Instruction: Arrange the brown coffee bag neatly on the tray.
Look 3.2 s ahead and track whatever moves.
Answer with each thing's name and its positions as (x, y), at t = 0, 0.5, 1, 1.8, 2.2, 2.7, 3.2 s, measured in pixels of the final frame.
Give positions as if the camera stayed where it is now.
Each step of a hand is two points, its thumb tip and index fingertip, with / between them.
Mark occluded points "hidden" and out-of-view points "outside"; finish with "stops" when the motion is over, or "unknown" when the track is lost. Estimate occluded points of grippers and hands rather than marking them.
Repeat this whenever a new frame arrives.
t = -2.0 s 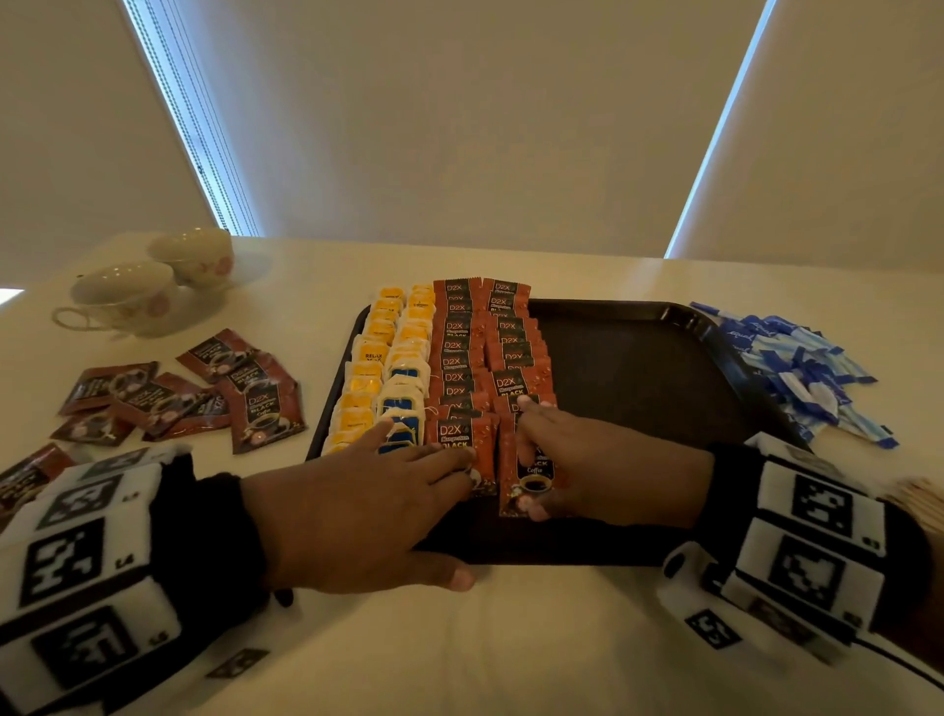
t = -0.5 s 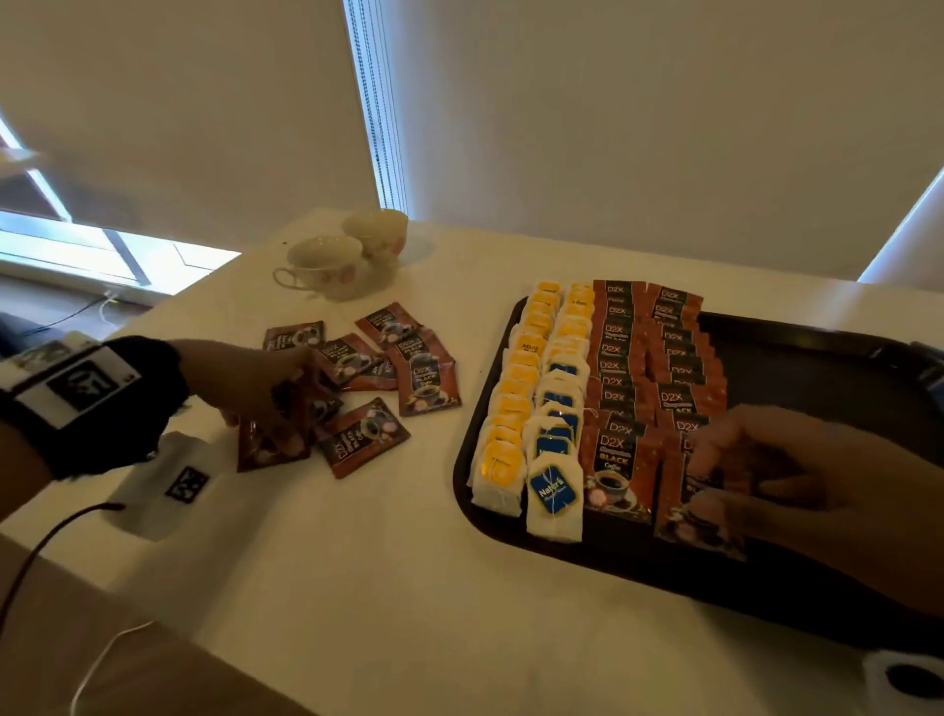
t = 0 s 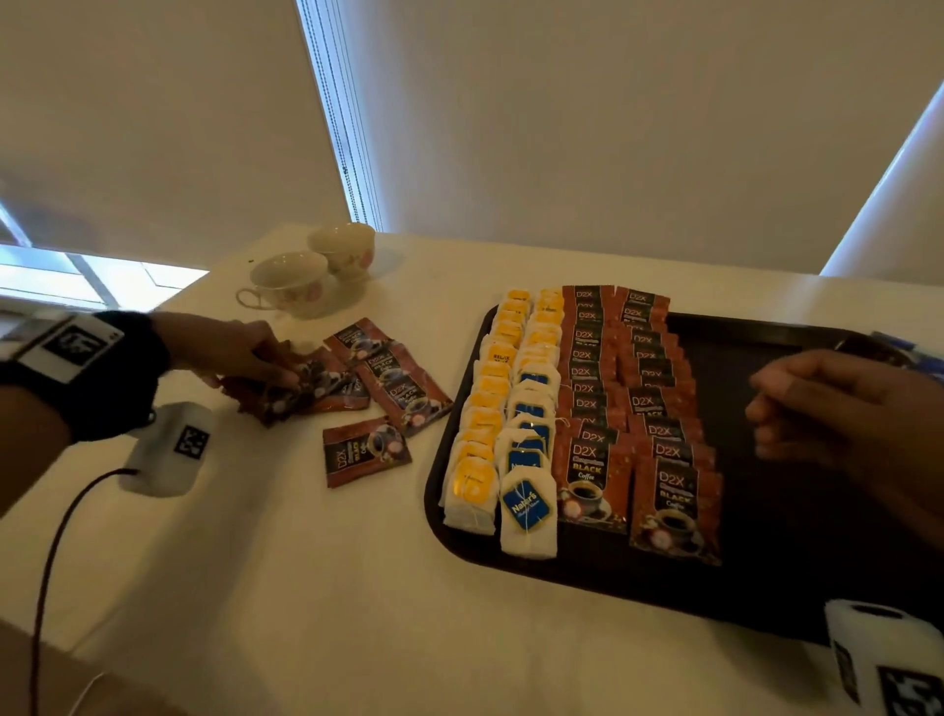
bunch of brown coffee sachets: (283, 387) (303, 384) hidden hidden hidden hidden hidden
right hand: (832, 431)/(741, 397) (768, 400)/(737, 403) unknown

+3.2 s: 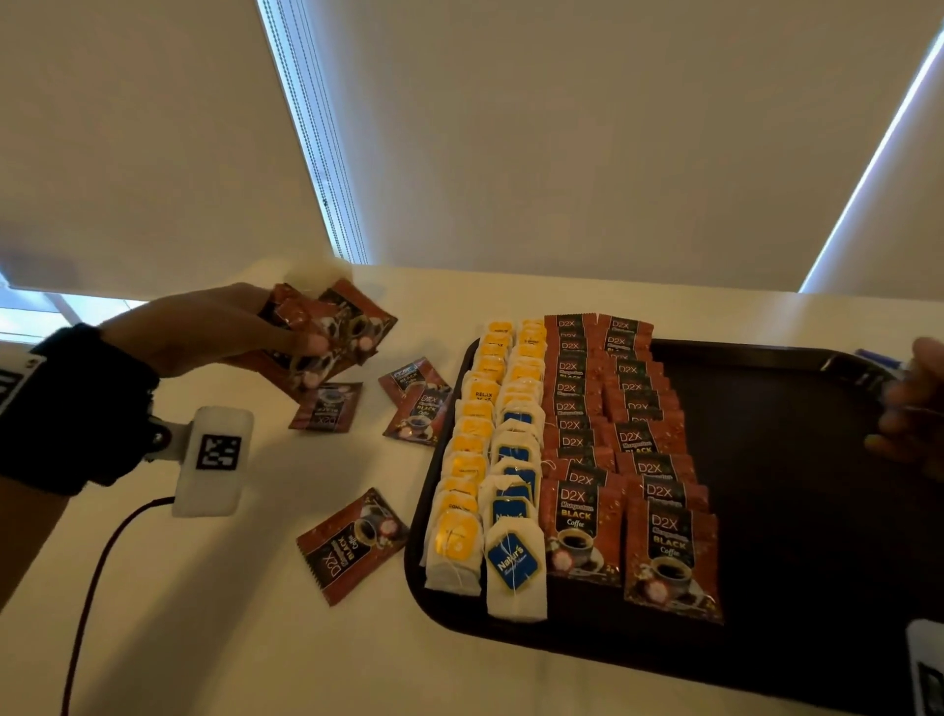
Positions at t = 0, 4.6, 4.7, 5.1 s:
bunch of brown coffee sachets: hidden hidden (500, 294) (520, 352)

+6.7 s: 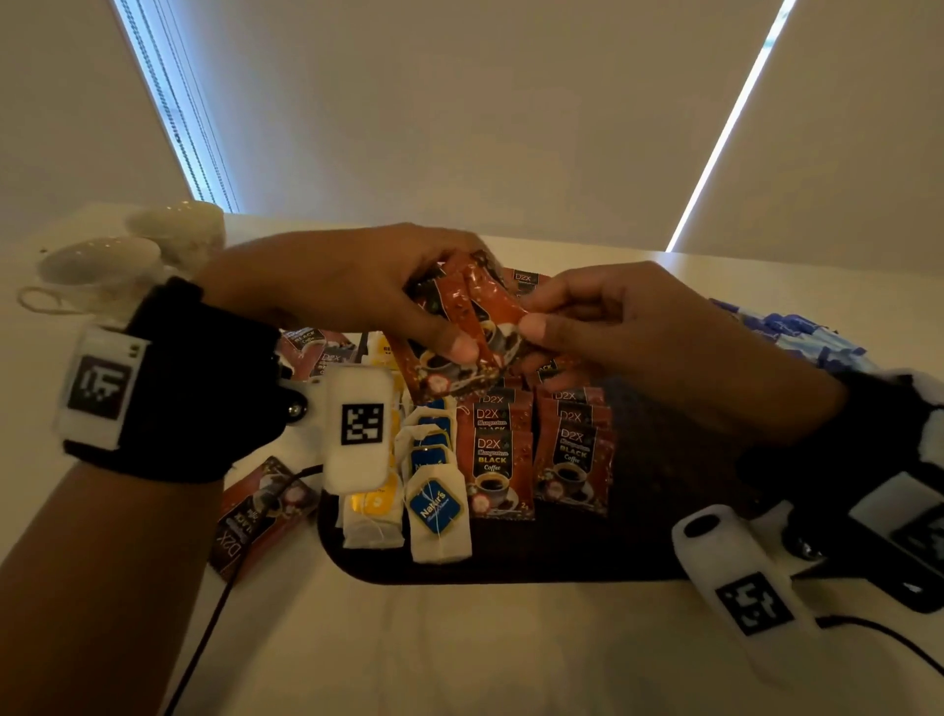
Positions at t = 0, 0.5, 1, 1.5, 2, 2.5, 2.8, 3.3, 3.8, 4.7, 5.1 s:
bunch of brown coffee sachets: (460, 328) (473, 342) (460, 334) (464, 337) (421, 274) (417, 279) (417, 282) (411, 288) (439, 338) (418, 310) (416, 310)
brown coffee sachet: (504, 317) (532, 331) (546, 318) (559, 398) (523, 496) (497, 494) (497, 485) (494, 470) (493, 471) hidden hidden
brown coffee sachet: hidden hidden hidden hidden hidden hidden hidden hidden (497, 340) (510, 502) (503, 490)
left hand: (482, 352)/(515, 298) (497, 363)/(536, 295) (477, 347)/(496, 295) (485, 354)/(503, 303) (464, 293)/(458, 230) (443, 295)/(454, 236) (437, 300)/(453, 238) (434, 301)/(450, 243) (471, 357)/(496, 310) (445, 315)/(474, 269) (444, 318)/(473, 273)
right hand: (524, 322)/(507, 323) (542, 322)/(526, 327) (573, 299)/(567, 318) (542, 370)/(528, 354) (544, 467)/(537, 430) (500, 518)/(491, 453) (485, 523)/(456, 441) (484, 455)/(475, 411) (497, 335)/(507, 326) (539, 487)/(542, 509) (511, 488)/(520, 465)

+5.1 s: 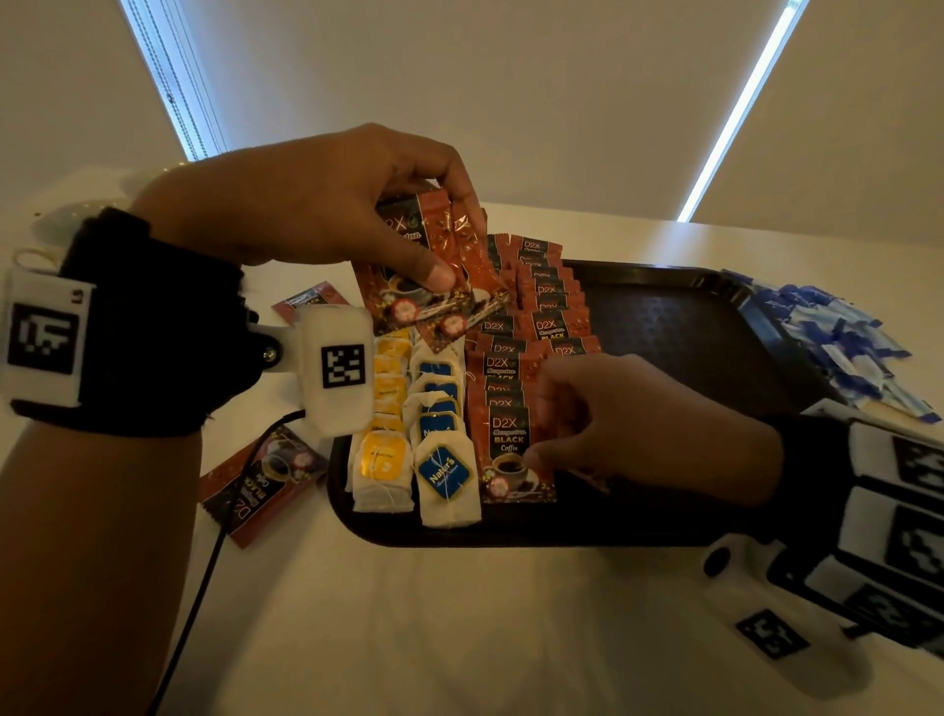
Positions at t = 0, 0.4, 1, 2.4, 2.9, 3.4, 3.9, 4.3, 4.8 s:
bunch of brown coffee sachets: (428, 269) (427, 268) (434, 277) (424, 254) (423, 253) (438, 273) (482, 293) (461, 288) (464, 262)
brown coffee sachet: hidden hidden hidden (517, 470) (509, 461) (511, 437) (507, 445) stops
brown coffee sachet: hidden hidden hidden hidden hidden hidden hidden (516, 302) (547, 443)
left hand: (457, 276)/(487, 230) (459, 276)/(488, 226) (463, 283)/(494, 235) (465, 264)/(490, 219) (463, 263)/(487, 219) (481, 287)/(504, 243) (529, 299)/(541, 259) (502, 280)/(523, 261) (497, 246)/(510, 227)
right hand: (521, 454)/(531, 431) (503, 493)/(484, 424) (492, 437)/(490, 393) (531, 446)/(552, 444) (497, 498)/(496, 438) (491, 457)/(491, 413) (485, 299)/(530, 264) (539, 313)/(564, 289) (572, 437)/(571, 415)

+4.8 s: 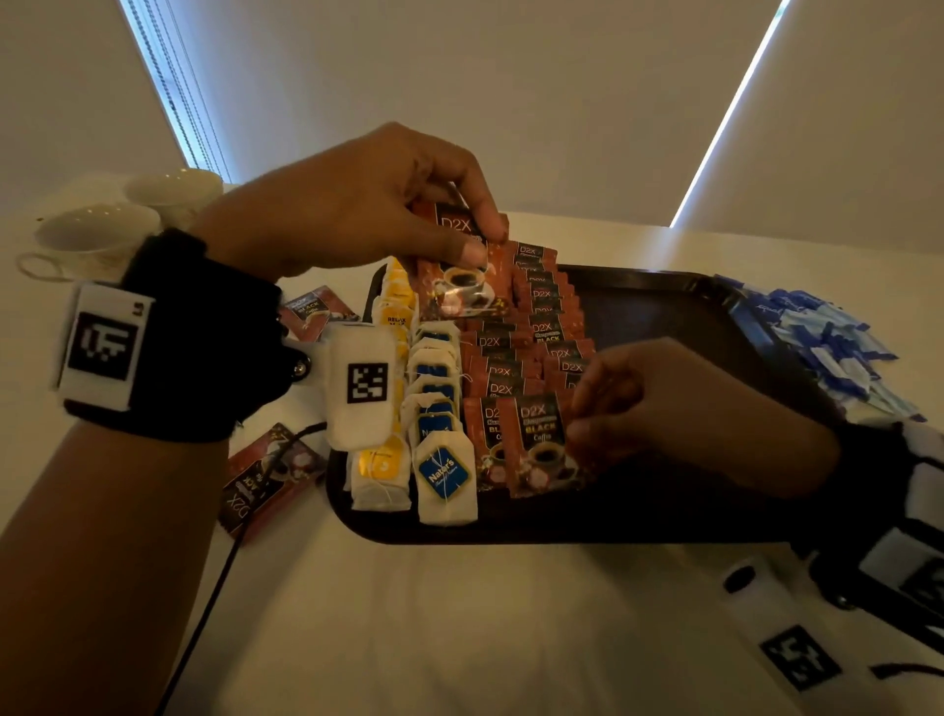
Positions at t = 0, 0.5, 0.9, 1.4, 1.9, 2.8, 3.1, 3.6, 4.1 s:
bunch of brown coffee sachets: (460, 266) (459, 266) (460, 266) (458, 266) (454, 265) (454, 269) (452, 268) (478, 300) hidden
brown coffee sachet: hidden hidden hidden (586, 436) (611, 428) (578, 419) (575, 415) (574, 410) hidden
brown coffee sachet: (541, 443) (510, 465) (505, 449) (514, 455) stops
left hand: (492, 250)/(505, 232) (493, 250)/(501, 231) (489, 252)/(501, 231) (486, 251)/(501, 234) (481, 254)/(496, 234) (481, 259)/(494, 239) (477, 258)/(493, 239) (480, 291)/(522, 268) (499, 266)/(521, 224)
right hand: (566, 436)/(564, 415) (515, 460)/(523, 430) (498, 483)/(496, 438) (586, 452)/(614, 415) (643, 400)/(618, 391) (580, 457)/(581, 407) (574, 441)/(574, 403) (546, 355)/(559, 330) (622, 389)/(612, 389)

